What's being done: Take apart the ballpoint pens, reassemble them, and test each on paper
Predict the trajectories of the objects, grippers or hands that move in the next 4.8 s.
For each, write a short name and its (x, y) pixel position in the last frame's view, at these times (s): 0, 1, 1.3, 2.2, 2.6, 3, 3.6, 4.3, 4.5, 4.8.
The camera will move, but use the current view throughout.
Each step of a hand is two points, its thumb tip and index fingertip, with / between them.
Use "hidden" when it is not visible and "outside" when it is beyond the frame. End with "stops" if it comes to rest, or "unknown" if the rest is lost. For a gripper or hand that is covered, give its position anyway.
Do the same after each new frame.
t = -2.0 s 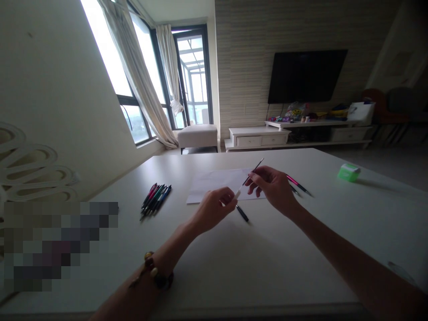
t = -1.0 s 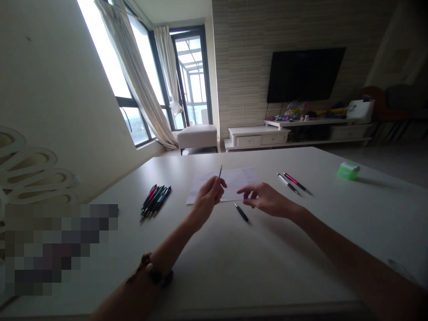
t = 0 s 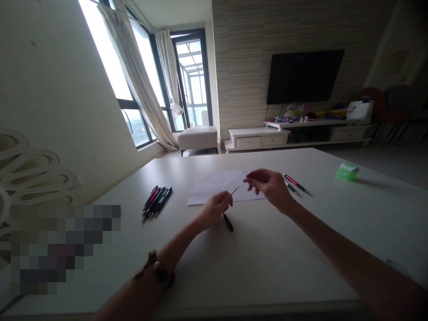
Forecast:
black pen grip section: (228, 222) (224, 226) (236, 221) (241, 182) (234, 190) (234, 192) stops
thin ink refill: (236, 189) (221, 175) (224, 177) (233, 187) hidden hidden hidden hidden hidden hidden
left hand: (233, 195)/(231, 207) (222, 182)/(222, 191) (224, 185)/(224, 194) (229, 193)/(230, 201) (230, 195)/(231, 197) (231, 199)/(231, 195) stops
right hand: (246, 181)/(246, 178) (224, 222)/(223, 221) (225, 223)/(227, 216) (247, 178)/(247, 176) (239, 191)/(237, 189) (240, 188)/(243, 201) (239, 190)/(246, 204) stops

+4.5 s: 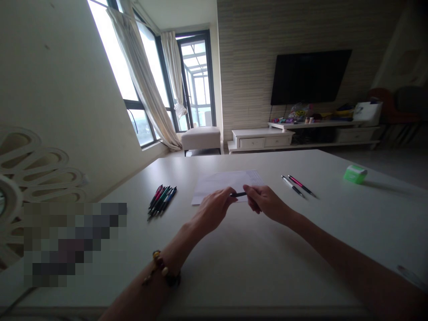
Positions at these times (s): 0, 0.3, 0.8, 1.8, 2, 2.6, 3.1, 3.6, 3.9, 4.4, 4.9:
white pen barrel: (229, 196) (229, 196) (230, 197) (231, 198) (231, 198) (230, 196) (230, 187) (278, 179) (290, 168) (290, 166) (285, 174)
black pen grip section: (239, 194) (239, 195) (238, 195) (240, 196) (239, 196) (238, 194) (240, 181) (270, 180) (279, 179) (279, 184) (270, 183)
white sheet of paper: (231, 186) (231, 186) (231, 186) (231, 186) (231, 186) (231, 186) (231, 186) (231, 186) (232, 187) (237, 201) (243, 217)
left hand: (236, 199)/(237, 197) (236, 200)/(237, 198) (237, 200)/(237, 200) (237, 201)/(237, 201) (237, 201)/(237, 201) (237, 200)/(237, 198) (230, 193)/(228, 199) (238, 199)/(240, 195) (236, 212)/(238, 204) (238, 216)/(243, 209) (242, 223)/(245, 208)
right hand: (245, 189)/(251, 205) (246, 189)/(253, 208) (244, 192)/(252, 208) (245, 191)/(252, 207) (245, 191)/(252, 207) (244, 192)/(250, 206) (249, 186)/(249, 179) (261, 178)/(258, 188) (274, 165)/(270, 169) (297, 153)/(290, 173) (274, 169)/(269, 179)

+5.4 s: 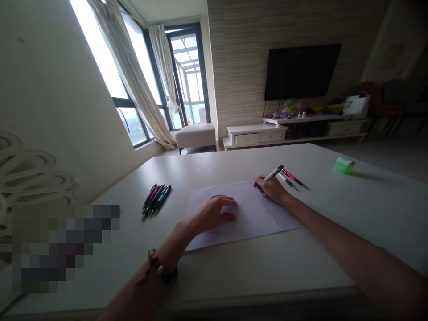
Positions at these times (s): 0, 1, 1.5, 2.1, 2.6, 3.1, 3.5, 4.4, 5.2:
white pen barrel: (273, 174) (275, 167) (278, 160) (279, 168) (275, 174) stops
black pen grip section: (261, 183) (268, 181) hidden hidden hidden hidden hidden (286, 183) (286, 183)
white sheet of paper: (237, 211) (237, 211) (231, 198) (224, 190) (230, 188) stops
blue pen barrel: hidden hidden hidden hidden hidden hidden (174, 191) (228, 199) (226, 196)
black pen grip section: hidden hidden hidden hidden hidden hidden (166, 208) hidden (240, 189)
left hand: (236, 218)/(241, 204) (234, 216)/(238, 204) (236, 224)/(237, 202) (225, 204)/(228, 199) (222, 196)/(221, 191) (172, 193)/(166, 194) (178, 191)/(172, 194) (229, 197)/(230, 204) (232, 197)/(232, 195)
right hand: (255, 180)/(254, 186) (262, 175)/(259, 177) (274, 169)/(273, 161) (279, 175)/(281, 161) (279, 178)/(280, 173) (277, 176)/(279, 174) (273, 171)/(272, 172) (232, 196)/(235, 209) (235, 182)/(244, 198)

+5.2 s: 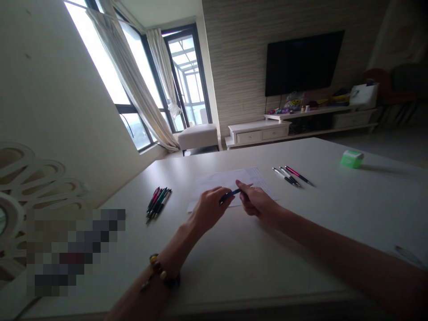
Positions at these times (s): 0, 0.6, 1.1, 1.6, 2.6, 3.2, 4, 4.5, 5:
blue pen barrel: (227, 196) (237, 195) (238, 194) (236, 190) (228, 192) (227, 193) (224, 197) (228, 198) (229, 199)
black pen grip section: (241, 189) (246, 187) (246, 186) (245, 182) (238, 191) (236, 192) (233, 195) (238, 196) (239, 199)
left hand: (233, 197)/(233, 195) (238, 197)/(238, 210) (238, 202)/(233, 205) (236, 197)/(234, 198) (228, 195)/(230, 195) (226, 196)/(228, 197) (228, 200)/(228, 201) (229, 200)/(228, 200) (231, 202)/(229, 203)
right hand: (236, 182)/(245, 198) (235, 187)/(248, 199) (236, 187)/(249, 199) (235, 183)/(245, 198) (237, 186)/(241, 199) (235, 190)/(237, 196) (235, 195)/(237, 195) (238, 193)/(240, 198) (239, 198)/(241, 196)

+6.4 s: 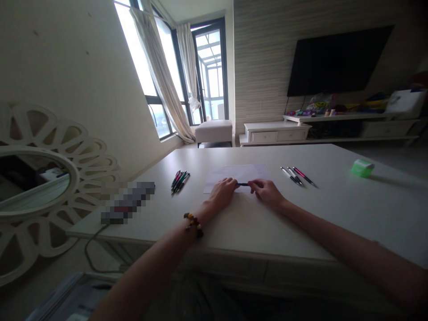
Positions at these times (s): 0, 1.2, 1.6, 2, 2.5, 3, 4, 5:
blue pen barrel: (239, 185) (242, 194) (233, 187) (231, 190) (236, 195) (239, 195) (238, 194) (231, 191)
black pen grip section: (247, 185) hidden (268, 181) (257, 195) (260, 196) stops
thin ink refill: hidden hidden (244, 185) (245, 186) (250, 195) (250, 196) (250, 194) (253, 200)
small pen spring: hidden hidden hidden (252, 186) (258, 195) (258, 197) (254, 196) (254, 196)
left hand: (239, 186)/(237, 189) (242, 196)/(241, 200) (236, 187)/(237, 194) (237, 188)/(237, 194) (241, 194)/(241, 201) (241, 195)/(241, 204) (240, 194)/(240, 201) (236, 185)/(235, 185)

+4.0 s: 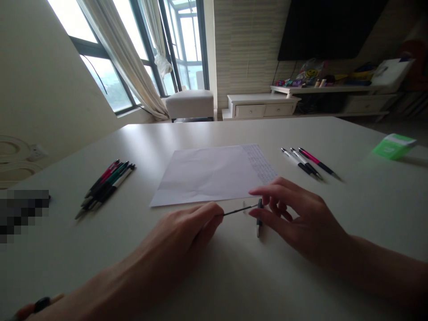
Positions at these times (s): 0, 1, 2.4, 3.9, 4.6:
blue pen barrel: (214, 217) (199, 212) (208, 223) (206, 202) (213, 206)
thin ink refill: (239, 210) (245, 226) (245, 226) (252, 252) (253, 227)
left hand: (218, 221)/(220, 230) (209, 199)/(209, 195) (208, 225)/(199, 234) (212, 210)/(216, 199) (210, 215)/(222, 202)
right hand: (257, 214)/(253, 198) (253, 255)/(271, 249) (251, 248)/(253, 241) (279, 263)/(288, 286) (282, 254)/(300, 280)

